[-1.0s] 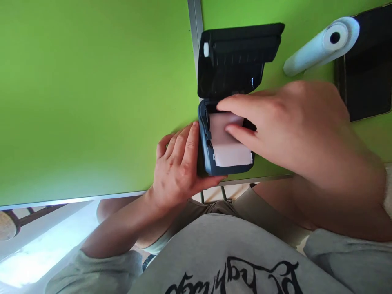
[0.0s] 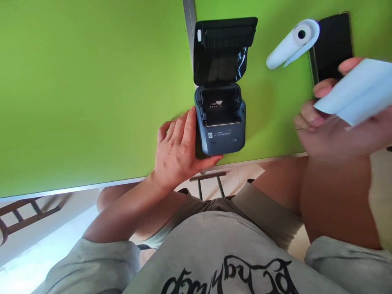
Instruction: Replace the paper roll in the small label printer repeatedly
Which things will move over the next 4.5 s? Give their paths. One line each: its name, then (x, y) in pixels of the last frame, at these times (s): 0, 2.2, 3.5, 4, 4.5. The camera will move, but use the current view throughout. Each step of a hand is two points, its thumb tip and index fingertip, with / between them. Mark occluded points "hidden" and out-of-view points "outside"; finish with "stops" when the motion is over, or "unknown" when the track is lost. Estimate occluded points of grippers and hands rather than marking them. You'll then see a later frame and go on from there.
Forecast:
small dark label printer with hinged lid: (220, 113) (220, 114) (211, 84) stops
thin paper roll with wide black core: (358, 91) (259, 77) stops
thick paper roll with narrow core: (292, 45) (290, 46) (223, 121) (207, 122) (203, 121)
left hand: (222, 158)/(196, 108) (223, 156)/(195, 110) (230, 168)/(196, 86) (231, 163)/(211, 84) (221, 147)/(189, 85)
right hand: outside/(337, 69) (268, 79)/(320, 10) (207, 164)/(201, 145) unknown

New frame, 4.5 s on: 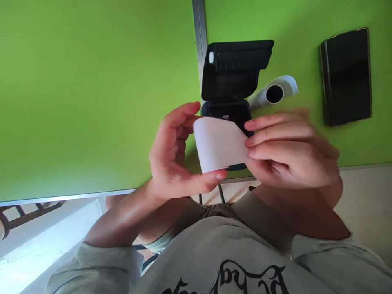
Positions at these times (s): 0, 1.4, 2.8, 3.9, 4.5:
small dark label printer with hinged lid: (227, 109) (227, 109) (227, 109) (227, 109) (235, 128)
thick paper roll with narrow core: (211, 145) (239, 139) (227, 130) (237, 118) (229, 117)
left hand: (232, 181)/(199, 108) (223, 176)/(212, 117) (232, 150)/(214, 137) (223, 143)/(207, 112) (233, 155)/(214, 108)
right hand: (241, 145)/(248, 158) (251, 145)/(239, 124) (235, 148)/(248, 111) (243, 124)/(234, 114) (239, 121)/(231, 118)

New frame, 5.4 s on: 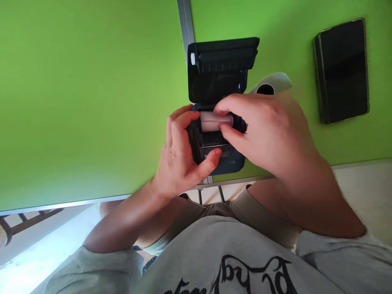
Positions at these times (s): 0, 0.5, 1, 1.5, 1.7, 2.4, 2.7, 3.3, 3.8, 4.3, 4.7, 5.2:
thick paper roll with narrow core: (216, 122) (215, 131) (218, 135) (218, 137) (220, 138) (226, 157) (223, 156) stops
left hand: (221, 158)/(202, 116) (208, 155)/(200, 116) (224, 163)/(203, 116) (222, 162)/(186, 98) (222, 161)/(185, 96) (222, 162)/(205, 103) (208, 144)/(201, 106) (213, 144)/(204, 107) (212, 143)/(200, 107) (211, 149)/(197, 104) (224, 173)/(192, 119) (224, 179)/(189, 124)
right hand: (227, 122)/(219, 120) (235, 133)/(227, 137) (235, 153)/(231, 149) unknown

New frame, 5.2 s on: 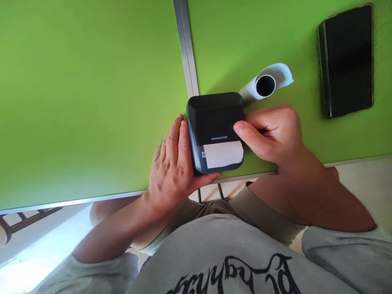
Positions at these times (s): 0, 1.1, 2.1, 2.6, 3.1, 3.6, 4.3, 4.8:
thin paper roll with wide black core: (261, 87) (261, 87) (261, 87) (261, 87) (261, 87) (261, 87) (261, 87) (260, 95)
thick paper roll with narrow core: (224, 154) (224, 154) (215, 129) (232, 117) (271, 79) (307, 44) (303, 46) (303, 46)
right hand: (231, 126)/(266, 145) (221, 151)/(254, 150) (218, 123)/(220, 126) (228, 126)/(221, 116) unknown

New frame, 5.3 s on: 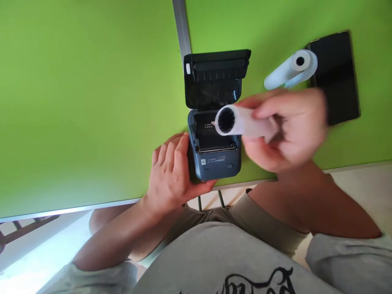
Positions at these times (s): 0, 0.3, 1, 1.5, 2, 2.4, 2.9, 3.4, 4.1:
thin paper roll with wide black core: (244, 122) (219, 125) (212, 141) (217, 142) (220, 161) stops
left hand: (218, 178)/(191, 133) (218, 177)/(191, 134) (211, 173)/(210, 145) (211, 175)/(216, 156) (210, 172)/(210, 145) (208, 171)/(204, 141) (214, 174)/(185, 130) (215, 174)/(191, 133) (215, 175)/(189, 127)
right hand: (240, 133)/(245, 118) (225, 129)/(222, 130) (216, 156)/(222, 159) (238, 129)/(251, 71) (227, 130)/(229, 99) (217, 139)/(214, 118) (225, 129)/(221, 105) (222, 136)/(220, 102) (223, 137)/(225, 99)

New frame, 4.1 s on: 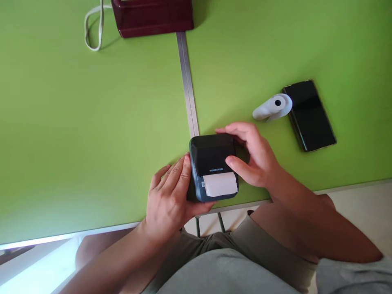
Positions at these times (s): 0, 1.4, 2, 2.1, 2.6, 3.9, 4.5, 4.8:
small dark label printer with hinged lid: (213, 167) (214, 160) stops
thin paper roll with wide black core: (220, 184) (213, 162) (262, 130) (284, 133) (257, 127) (246, 117) stops
right hand: (222, 161)/(223, 130) (215, 148)/(222, 153) (266, 145)/(246, 122) (288, 131)/(260, 114) (237, 129)/(246, 131) (263, 120)/(265, 90) (251, 116)/(271, 90) (254, 113)/(268, 98)

